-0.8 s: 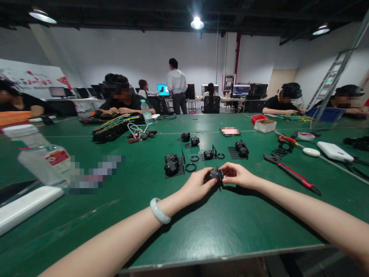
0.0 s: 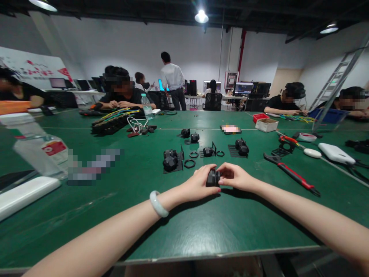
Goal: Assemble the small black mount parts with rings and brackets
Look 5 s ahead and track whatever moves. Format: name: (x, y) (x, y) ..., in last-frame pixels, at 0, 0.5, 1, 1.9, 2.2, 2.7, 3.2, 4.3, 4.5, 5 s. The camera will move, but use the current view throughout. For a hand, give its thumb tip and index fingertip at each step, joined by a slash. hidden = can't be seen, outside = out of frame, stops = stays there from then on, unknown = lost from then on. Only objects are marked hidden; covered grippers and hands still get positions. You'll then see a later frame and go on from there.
left hand: (219, 192)/(217, 166) (218, 188)/(216, 166) (219, 189)/(218, 163) (214, 181)/(218, 163) (213, 182)/(219, 164) (213, 182)/(221, 163) (219, 189)/(219, 162) stops

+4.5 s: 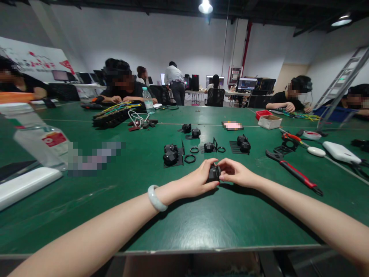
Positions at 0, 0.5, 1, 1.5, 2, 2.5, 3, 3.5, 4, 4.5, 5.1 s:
right hand: (221, 179)/(217, 169) (221, 174)/(217, 172) (221, 177)/(218, 170) (221, 181)/(218, 168) (220, 172)/(219, 174) (221, 183)/(218, 167) (221, 180)/(218, 169) (220, 174)/(218, 173) (222, 182)/(219, 168) (221, 179)/(218, 169) (221, 173)/(219, 172)

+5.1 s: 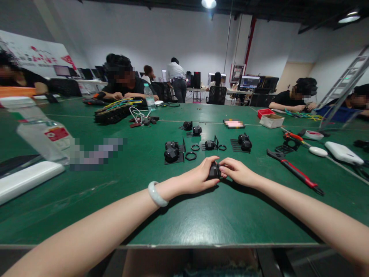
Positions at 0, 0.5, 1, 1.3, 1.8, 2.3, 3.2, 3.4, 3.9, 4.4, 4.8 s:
right hand: (221, 170)/(219, 170) (222, 180)/(219, 166) (223, 179)/(219, 167) (222, 179)/(219, 167) (222, 173)/(218, 166) (222, 180)/(218, 167) stops

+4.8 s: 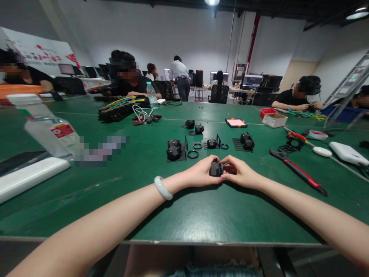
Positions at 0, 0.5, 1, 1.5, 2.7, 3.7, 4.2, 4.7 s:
right hand: (224, 178)/(222, 166) (223, 176)/(221, 166) (222, 168)/(224, 175) (224, 174)/(222, 162) (222, 165)/(223, 170) (223, 173)/(221, 166) stops

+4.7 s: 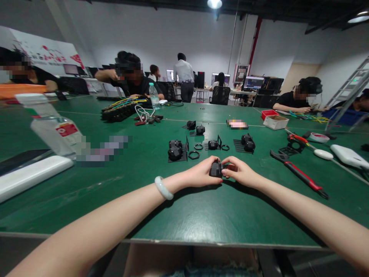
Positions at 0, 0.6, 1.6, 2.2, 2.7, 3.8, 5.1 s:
right hand: (224, 174)/(222, 167) (223, 175)/(221, 165) (224, 173)/(222, 166) (224, 172)/(222, 167) (223, 169)/(223, 171) (227, 175)/(221, 168) (229, 185)/(221, 179)

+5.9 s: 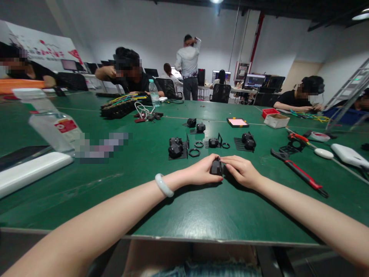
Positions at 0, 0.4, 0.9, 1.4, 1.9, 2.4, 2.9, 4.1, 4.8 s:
right hand: (229, 169)/(220, 163) (228, 172)/(220, 165) (226, 173)/(219, 167) (221, 175)/(217, 166) (220, 168)/(218, 167) (221, 165)/(219, 165) stops

